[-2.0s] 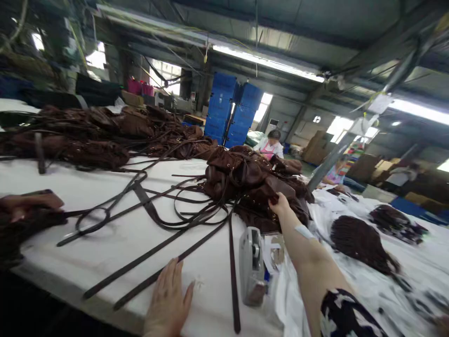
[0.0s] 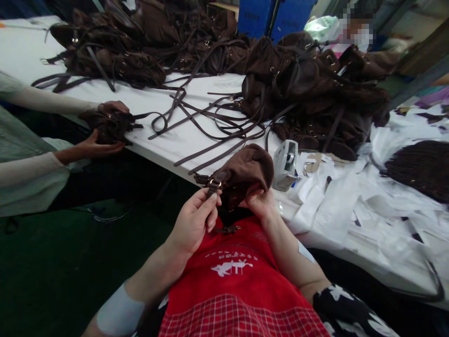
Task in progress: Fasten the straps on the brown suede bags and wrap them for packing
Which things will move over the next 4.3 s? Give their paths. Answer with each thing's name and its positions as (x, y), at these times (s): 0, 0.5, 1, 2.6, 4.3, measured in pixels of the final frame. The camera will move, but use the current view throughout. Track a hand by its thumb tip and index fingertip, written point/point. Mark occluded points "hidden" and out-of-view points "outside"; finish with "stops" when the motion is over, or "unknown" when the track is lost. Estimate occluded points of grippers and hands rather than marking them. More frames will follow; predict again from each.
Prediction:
brown suede drawstring bag: (244, 173) (250, 176) (249, 176) (235, 154) hidden
blue lighter: (293, 183) (293, 183) (293, 183) (298, 180) (281, 265)
left hand: (220, 198)/(220, 196) (231, 201)/(233, 205) (235, 207)/(236, 215) (218, 156)/(222, 151) unknown
right hand: (258, 182)/(259, 177) (258, 186)/(259, 182) (256, 185)/(256, 185) (295, 183)/(295, 186) (306, 260)/(296, 282)

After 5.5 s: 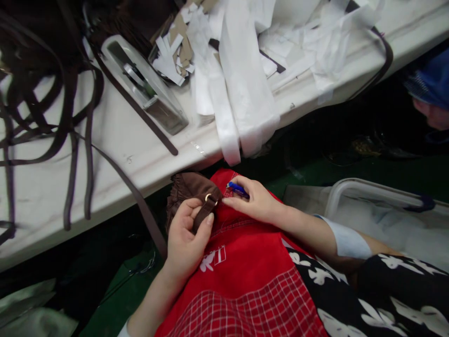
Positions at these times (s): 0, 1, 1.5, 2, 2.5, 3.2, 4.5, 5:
brown suede drawstring bag: (188, 195) (145, 294) (171, 273) (200, 216) (195, 204) (196, 194) stops
blue lighter: (237, 189) (165, 206) (198, 180) (242, 180) (245, 178) (257, 187) stops
left hand: (215, 213)/(208, 207) (108, 236)/(107, 267) (155, 207)/(167, 226) (218, 177)/(220, 188) (229, 197)/(234, 203) (240, 203)/(240, 198) (243, 205)/(243, 199) (243, 205)/(243, 199)
right hand: (225, 199)/(228, 198) (170, 230)/(165, 232) (181, 198)/(188, 190) (231, 196)/(229, 192) (233, 191)/(231, 186) (253, 182)/(265, 201) stops

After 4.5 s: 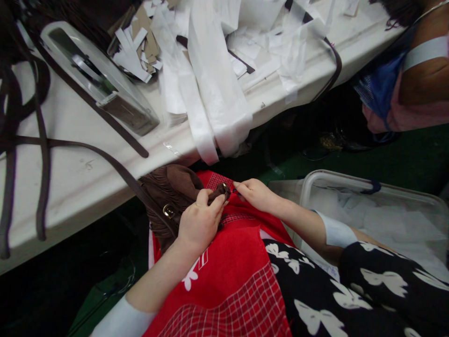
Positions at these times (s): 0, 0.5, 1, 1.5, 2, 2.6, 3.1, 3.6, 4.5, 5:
brown suede drawstring bag: (172, 198) (171, 198) (172, 198) (170, 197) (160, 227) hidden outside (119, 243) (126, 235) (129, 234)
blue lighter: (236, 187) (235, 187) (235, 187) (236, 179) (232, 184) (189, 215) (184, 185) (174, 187) (173, 203) (178, 202)
left hand: (221, 204)/(222, 198) (222, 204)/(222, 198) (222, 204)/(223, 198) (208, 199)/(216, 196) (152, 210)/(162, 205) unknown
right hand: (232, 182)/(245, 201) (231, 182)/(244, 201) (231, 182)/(244, 200) (230, 180)/(242, 192) (219, 193)/(231, 195) (174, 253)/(165, 215) (169, 206)/(179, 198) (156, 158)/(157, 189) (172, 192)/(164, 212) (173, 192)/(168, 214)

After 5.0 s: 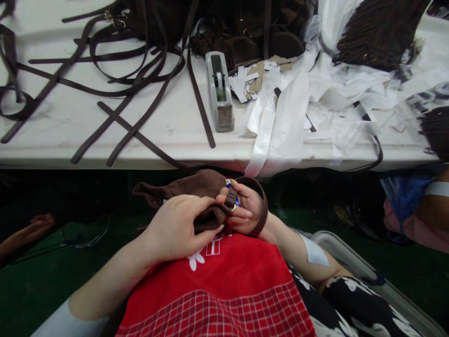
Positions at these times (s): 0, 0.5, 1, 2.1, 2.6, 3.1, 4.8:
brown suede drawstring bag: (193, 195) (194, 197) (196, 197) (210, 193) (211, 192) (212, 189) outside
blue lighter: (233, 192) (230, 240) (228, 235) (250, 198) (249, 201) (249, 198) (264, 105)
left hand: (218, 225)/(217, 210) (211, 202)/(213, 187) (207, 209)/(209, 191) (230, 215)/(233, 200) (234, 213)/(235, 199) (233, 211)/(235, 196) outside
right hand: (229, 182)/(227, 196) (220, 231)/(214, 236) (221, 234)/(214, 238) (250, 199)/(255, 217) (250, 201)/(254, 218) (251, 196)/(256, 214) (118, 199)/(122, 200)

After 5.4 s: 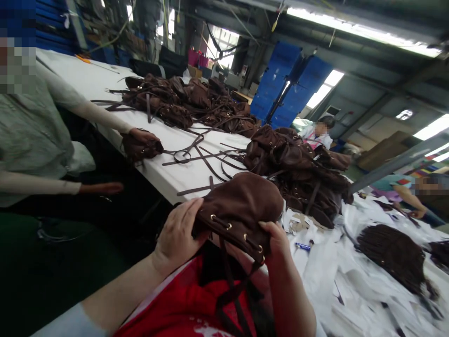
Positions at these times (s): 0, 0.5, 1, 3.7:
brown suede drawstring bag: (240, 213) (241, 200) stops
left hand: (207, 225)/(206, 202) (199, 228)/(199, 219) (222, 232)/(223, 223) (221, 274)/(218, 276)

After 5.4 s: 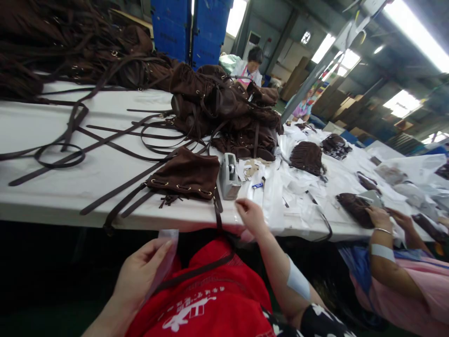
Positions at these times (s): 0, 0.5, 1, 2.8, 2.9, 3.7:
brown suede drawstring bag: (187, 174) (187, 174) (187, 174) (186, 177) (189, 177) (188, 185)
blue lighter: (257, 185) (259, 179) (240, 181) stops
white wrapping paper strip: (166, 251) hidden hidden hidden (106, 329) hidden
right hand: (235, 207)/(232, 205) (256, 181)/(255, 180) (227, 226)/(228, 229) (198, 218)/(206, 220) (207, 211)/(216, 209) (212, 213)/(206, 214)

